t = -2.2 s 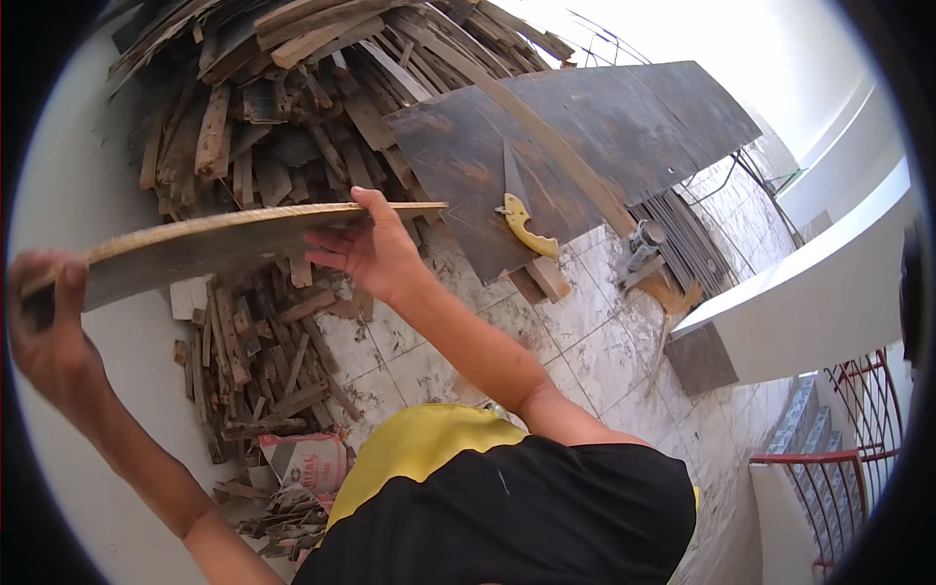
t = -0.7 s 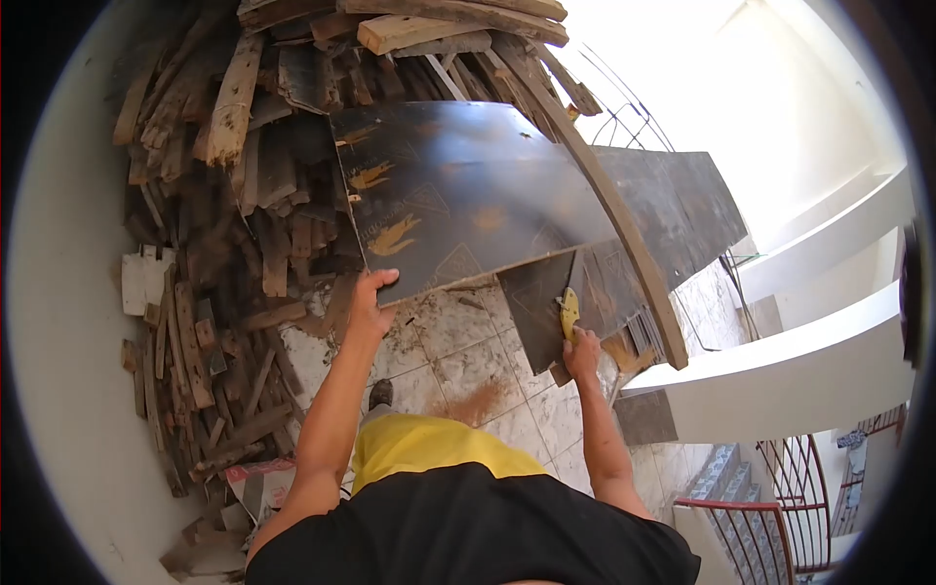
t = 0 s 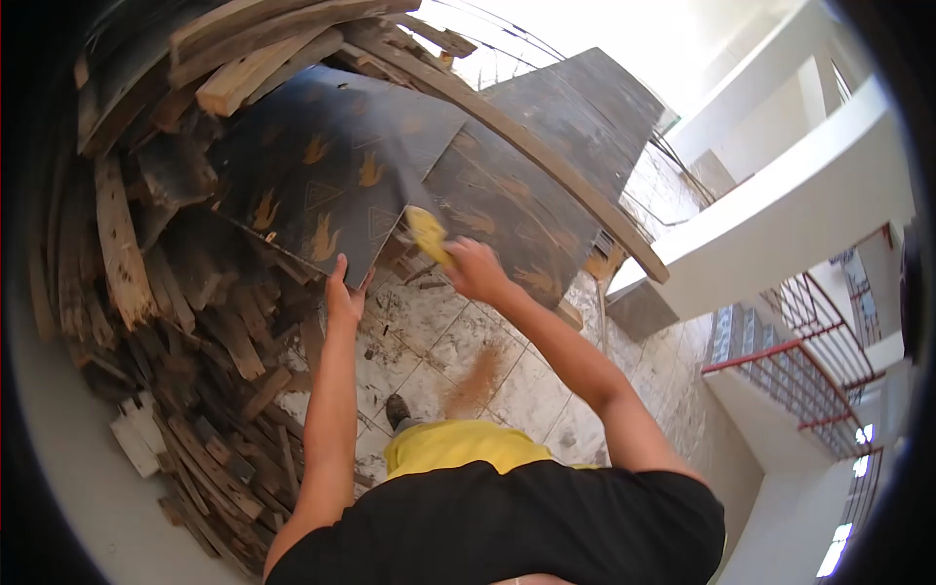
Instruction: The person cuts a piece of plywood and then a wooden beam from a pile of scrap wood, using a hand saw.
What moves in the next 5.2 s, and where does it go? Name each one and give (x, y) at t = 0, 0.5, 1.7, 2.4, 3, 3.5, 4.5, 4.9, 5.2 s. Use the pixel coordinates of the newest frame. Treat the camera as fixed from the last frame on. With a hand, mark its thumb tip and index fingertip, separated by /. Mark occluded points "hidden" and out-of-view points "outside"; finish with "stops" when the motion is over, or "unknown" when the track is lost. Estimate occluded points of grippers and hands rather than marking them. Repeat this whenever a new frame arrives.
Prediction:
small dark plywood piece: (333, 173) (335, 158) (315, 130) stops
yellow-handled hand saw: (421, 227) (356, 188) (356, 188) (356, 188) (356, 188) (356, 188) hidden hidden hidden
long dark plywood sheet: (544, 161) (544, 161) (617, 267) (640, 262) (668, 284) (601, 259) (591, 198) (613, 176) (577, 223)
left hand: (343, 256)/(346, 248) (341, 255)/(347, 252) (627, 419)/(618, 417) (609, 417)/(606, 418) (656, 424)/(650, 413) (659, 423)/(653, 412) (675, 306)/(661, 289) (630, 276)/(627, 274) (630, 275)/(626, 276)
right hand: (446, 270)/(445, 251) (502, 298)/(482, 306) (649, 418)/(645, 420) (682, 390)/(675, 387) (705, 266)/(694, 268) (679, 216)/(662, 214) (651, 198)/(644, 199) (672, 165)/(659, 165) (645, 87)/(621, 89)

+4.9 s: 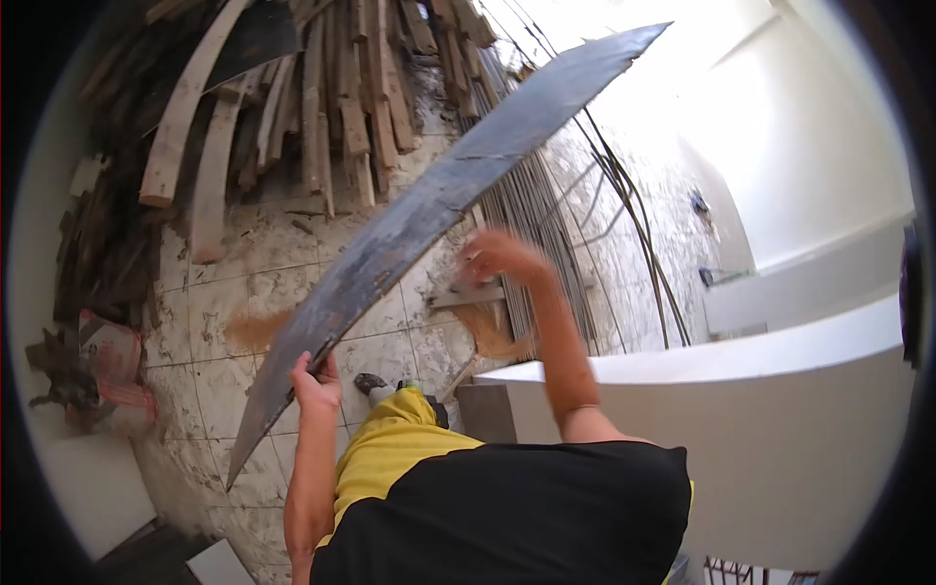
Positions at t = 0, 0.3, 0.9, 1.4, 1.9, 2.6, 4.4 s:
long dark plywood sheet: (417, 219) (358, 278) (303, 546) outside outside hidden outside
left hand: (303, 350)/(310, 347) (322, 352)/(327, 352) (294, 576)/(295, 569) outside outside unknown
right hand: (479, 237)/(470, 230) (514, 83)/(510, 93) (334, 356)/(339, 347) (250, 537)/(251, 536) outside unknown

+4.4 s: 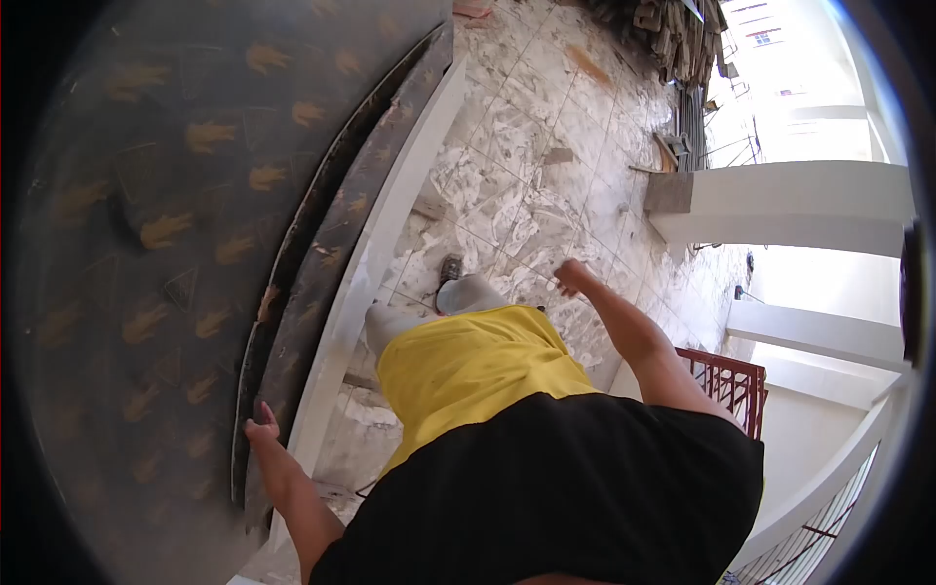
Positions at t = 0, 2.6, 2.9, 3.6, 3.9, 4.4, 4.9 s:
left hand: (245, 411)/(258, 405) outside outside outside outside outside outside
right hand: (553, 273)/(555, 281) (634, 31)/(634, 34) (629, 9)/(628, 11) (615, 2)/(613, 2) outside outside outside

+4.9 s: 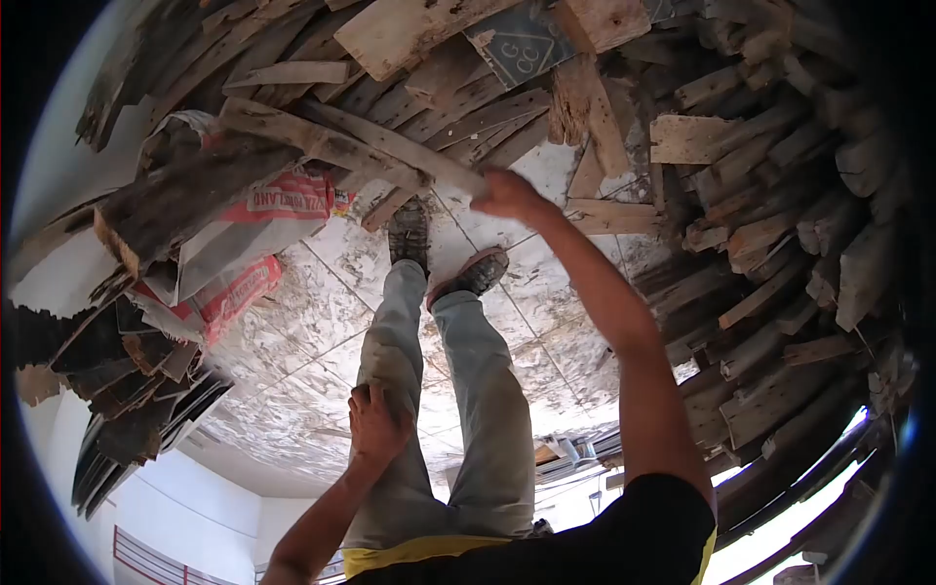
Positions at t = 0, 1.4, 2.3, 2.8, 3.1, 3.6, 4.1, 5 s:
pale wooden batten with tapered end: (398, 146) (430, 336) (421, 323) (387, 303) (403, 320) (434, 377) outside hidden
short brown wooden slat: hidden (572, 214) (530, 191) (530, 191) (530, 191) (530, 191) hidden hidden
reddish-brown wooden batten: (446, 158) (446, 158) (480, 137) (482, 169) (546, 193) (614, 307) (642, 532) hidden
left hand: (401, 411)/(377, 381) (459, 396)/(460, 371) (450, 384)/(448, 366) (451, 393)/(437, 366) (443, 381)/(437, 359) (460, 412)/(463, 395) outside/(607, 552) outside
right hand: (476, 203)/(484, 180) (612, 248)/(621, 234) (433, 164)/(447, 172) (481, 165)/(485, 167) (568, 174)/(547, 169) (617, 286)/(589, 295) (662, 496)/(643, 465) unknown

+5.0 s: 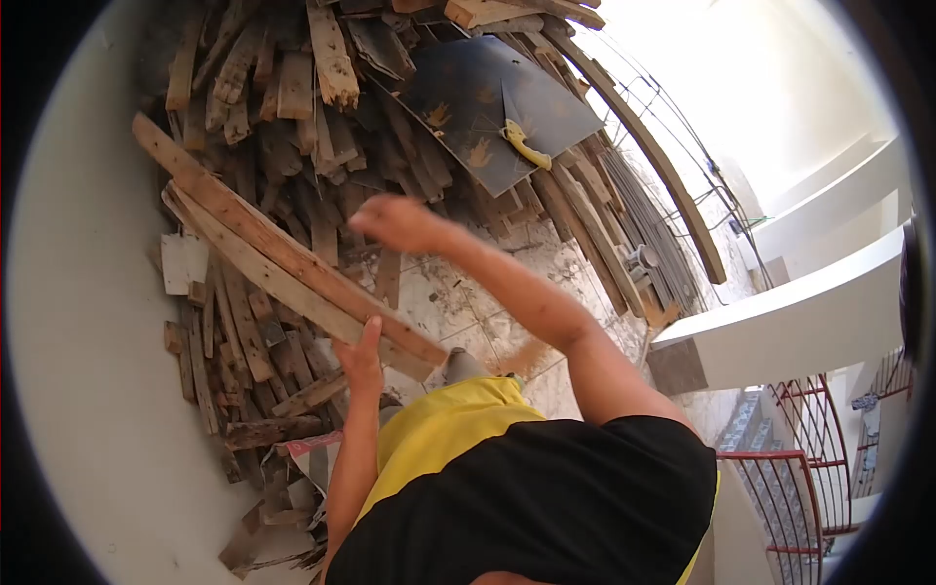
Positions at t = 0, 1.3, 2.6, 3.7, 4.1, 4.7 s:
yellow-handled hand saw: (515, 135) (629, 236) (630, 228) (654, 239) (638, 221) (639, 223)
pale wooden batten with tapered end: (285, 288) (490, 140) (518, 118) stops
reddish-brown wooden batten: (278, 244) (537, 126) (556, 121) (545, 120) stops
thick wooden beam with nail holes: hidden hidden outside (513, 89) (523, 84) (513, 91)
left hand: (371, 322)/(349, 304) (502, 136)/(502, 119) (534, 110)/(537, 94) (503, 100)/(519, 74) (522, 93)/(530, 74) (518, 101)/(520, 82)
right hand: (363, 224)/(372, 220) (628, 258)/(627, 257) (627, 250)/(626, 250) (654, 259)/(652, 261) (639, 243)/(638, 244) (640, 247)/(639, 247)

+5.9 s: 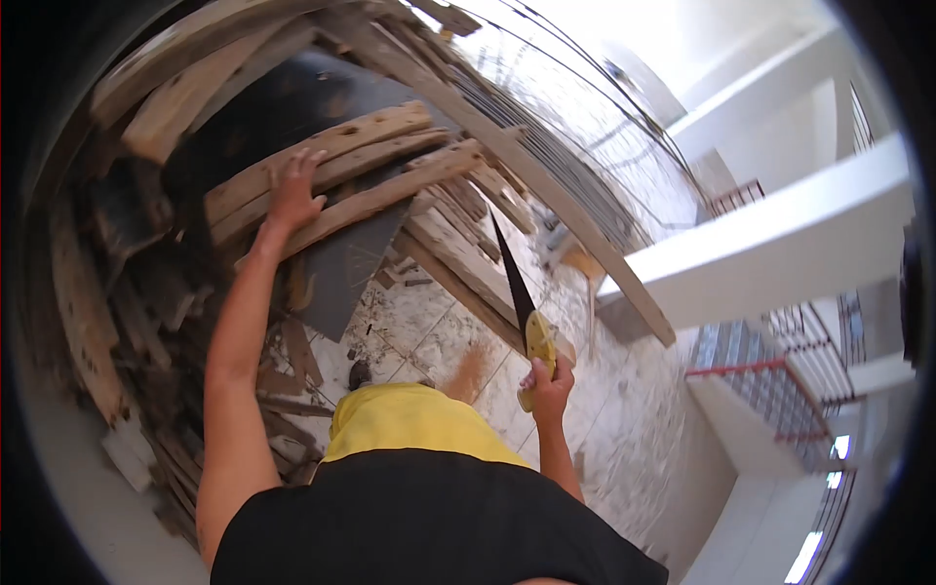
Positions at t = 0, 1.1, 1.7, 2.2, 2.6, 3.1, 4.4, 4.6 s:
yellow-handled hand saw: (537, 329) (550, 375) (550, 389) (538, 374) (528, 372) (527, 342) (516, 279) (522, 316)
pale wooden batten with tapered end: (344, 170) (327, 181) (422, 274) (413, 269) (418, 265) (419, 269) (408, 253) (410, 255)
left hand: (324, 189)/(327, 157) (396, 158)/(399, 133) (495, 294)/(509, 273) (500, 278)/(475, 277) (509, 281)/(479, 279) (509, 281)/(479, 280) (471, 285)/(469, 268) (471, 286)/(470, 268)
right hand: (536, 359)/(536, 358) (543, 407)/(544, 404) (541, 418)/(544, 413) (541, 400)/(532, 401) (532, 404)/(525, 402) (533, 367)/(523, 363) (521, 306)/(515, 314) (530, 340)/(519, 341)

